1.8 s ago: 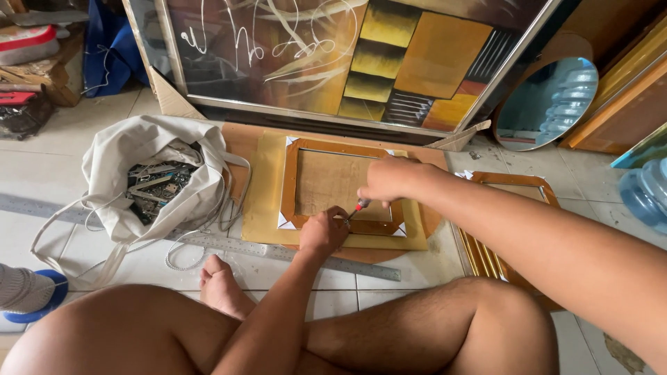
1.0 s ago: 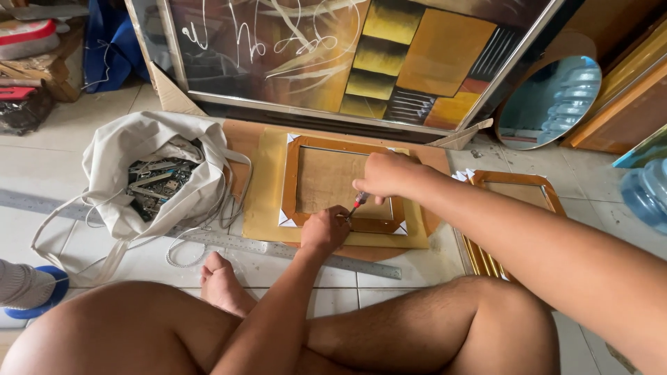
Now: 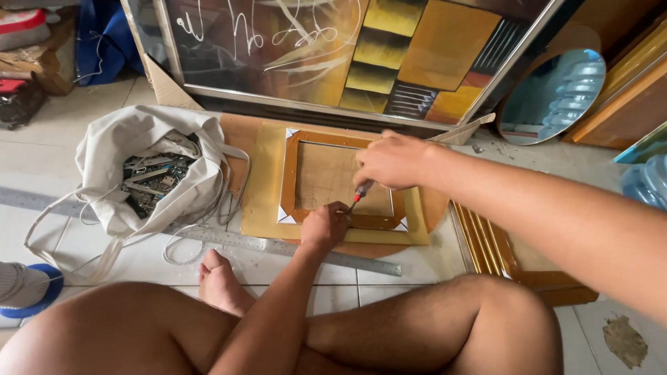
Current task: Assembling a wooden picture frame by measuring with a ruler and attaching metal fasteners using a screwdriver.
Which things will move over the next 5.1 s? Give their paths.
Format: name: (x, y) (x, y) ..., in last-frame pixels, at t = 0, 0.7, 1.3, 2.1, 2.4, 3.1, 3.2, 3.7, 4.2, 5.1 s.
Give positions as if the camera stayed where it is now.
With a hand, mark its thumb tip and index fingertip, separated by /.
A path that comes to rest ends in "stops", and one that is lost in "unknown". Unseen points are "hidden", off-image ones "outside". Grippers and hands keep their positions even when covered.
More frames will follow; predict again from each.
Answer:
screwdriver with clear handle and red collar: (360, 194) (361, 201) (353, 207) (356, 204) (354, 195) (350, 201) (354, 195) (354, 206) (357, 201) (352, 201)
right hand: (379, 178)/(365, 184) (363, 178)/(378, 183) (365, 203)/(368, 201) (367, 203)/(365, 202) (349, 183)/(358, 191) (346, 182)/(350, 185) (353, 182)/(362, 193) (369, 197)/(371, 201) (357, 206)/(363, 184) (346, 194)/(360, 204)

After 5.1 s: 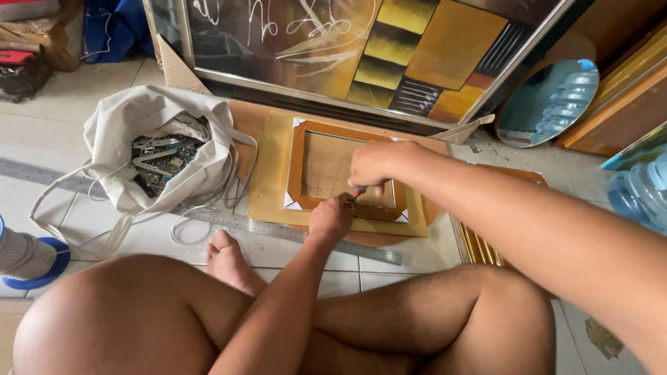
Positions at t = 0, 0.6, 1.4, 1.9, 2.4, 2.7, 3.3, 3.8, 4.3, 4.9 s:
screwdriver with clear handle and red collar: (359, 192) (359, 188) (355, 192) (358, 190) (364, 189) (365, 187) (368, 187) (366, 199) (374, 191) (372, 190)
right hand: (353, 184)/(366, 194) (358, 173)/(361, 183) (342, 183)/(355, 187) (366, 176)/(368, 184) (372, 187)/(380, 188) (379, 175)/(370, 182) (370, 172)/(383, 182) (383, 195)/(382, 203) (374, 190)/(384, 179) (372, 179)/(381, 190)

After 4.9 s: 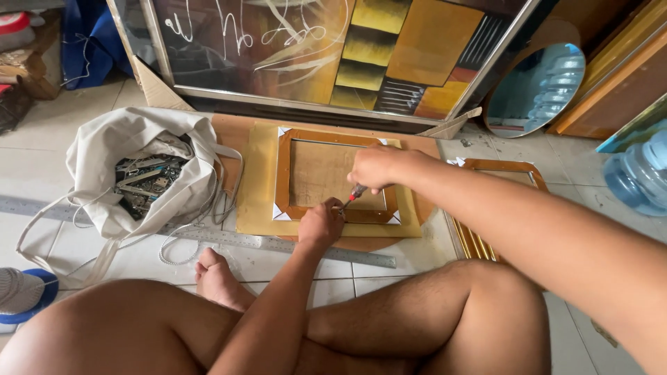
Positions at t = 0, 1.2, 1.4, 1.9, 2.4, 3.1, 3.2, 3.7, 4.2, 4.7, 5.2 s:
screwdriver with clear handle and red collar: (356, 193) (350, 197) (348, 199) (359, 192) (345, 194) (348, 196) (345, 197) (350, 189) (347, 193) (372, 157) (422, 167)
left hand: (339, 219)/(342, 209) (339, 217)/(343, 208) (340, 220)/(341, 210) (340, 217)/(342, 209) (340, 220)/(342, 210) (341, 218)/(342, 210) (340, 219)/(342, 210) (339, 217)/(342, 209) (342, 218)/(344, 209) (341, 220)/(342, 229) (330, 217)/(334, 221)
right hand: (355, 182)/(365, 192) (368, 188)/(360, 193) (355, 200)/(346, 205) (360, 197)/(356, 173) (333, 181)/(337, 191) (352, 195)/(346, 201) (351, 195)/(343, 200) (364, 187)/(348, 181) (347, 185)/(352, 196) (390, 147)/(389, 163) (408, 178)/(409, 175)

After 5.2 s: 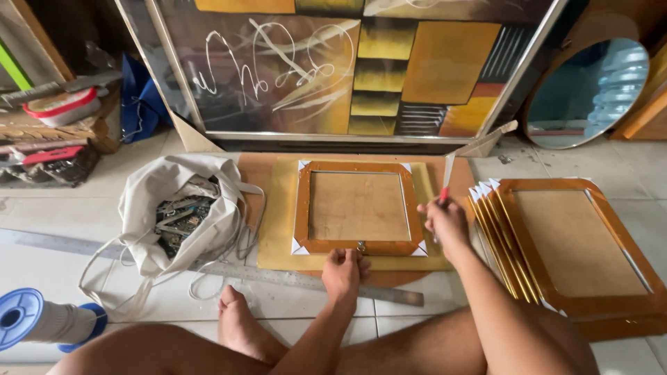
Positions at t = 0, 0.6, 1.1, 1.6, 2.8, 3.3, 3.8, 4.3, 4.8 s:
screwdriver with clear handle and red collar: (444, 198) (365, 246) (416, 223) (415, 238) (427, 234) (422, 266) (432, 251) (436, 231) (427, 234)
wooden picture frame with white corners: (357, 206) (340, 214) (339, 226) (356, 209) stops
long steel ruler: (198, 266) (198, 266) (198, 266) (198, 266) (198, 266) (221, 289) (215, 276) (203, 270) (198, 263)
left hand: (353, 252)/(357, 256) (302, 236)/(299, 237) (318, 256)/(304, 258) (318, 216)/(301, 208) (294, 276)/(294, 256) (266, 282)/(274, 253) (270, 269)/(268, 259) (307, 253)/(295, 251) (295, 249)/(292, 250)
right hand: (431, 210)/(431, 206) (365, 268)/(361, 267) (411, 233)/(413, 237) (416, 254)/(419, 252) (421, 252)/(424, 247) (423, 292)/(424, 288) (417, 264)/(423, 261) (424, 244)/(430, 242) (420, 251)/(426, 245)

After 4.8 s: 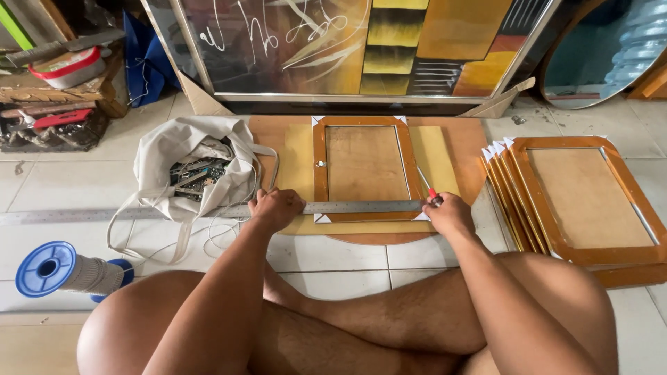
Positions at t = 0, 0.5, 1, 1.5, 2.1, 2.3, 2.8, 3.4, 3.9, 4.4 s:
screwdriver with clear handle and red collar: (432, 193) (428, 192) (427, 190) (429, 191) (427, 193) (427, 193) (436, 189) (456, 168) (463, 180) (456, 177)
left hand: (301, 206)/(298, 208) (306, 204)/(302, 205) (309, 201)/(309, 202) (301, 199)/(308, 202) (301, 200)/(310, 200) (301, 201)/(310, 201) (300, 200)/(310, 202) (297, 201)/(307, 201) stops
right hand: (425, 209)/(431, 204) (424, 205)/(426, 202) (422, 204)/(424, 199) (423, 204)/(426, 199) (422, 206)/(424, 200) (421, 206)/(424, 200) (427, 199)/(432, 190) (451, 172)/(475, 145) (452, 159)/(452, 165) (428, 164)/(432, 162)

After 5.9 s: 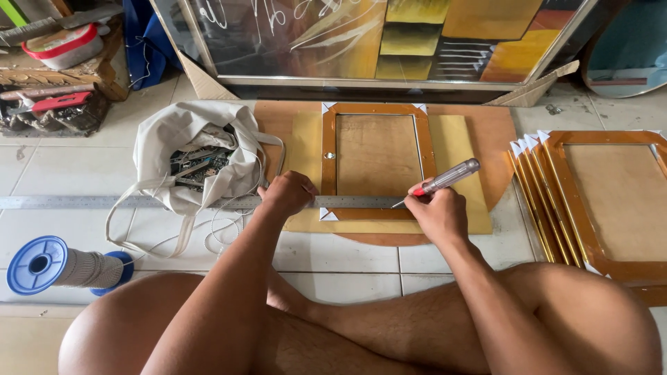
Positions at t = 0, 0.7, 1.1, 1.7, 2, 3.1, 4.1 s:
screwdriver with clear handle and red collar: (438, 182) (435, 183) (442, 182) (433, 185) (430, 184) (424, 186) (423, 187)
right hand: (409, 199)/(412, 197) (406, 198)/(408, 198) (412, 198)/(414, 198) (405, 199)/(405, 197) (402, 202)/(402, 200) (398, 204)/(400, 201) (397, 205)/(400, 202)

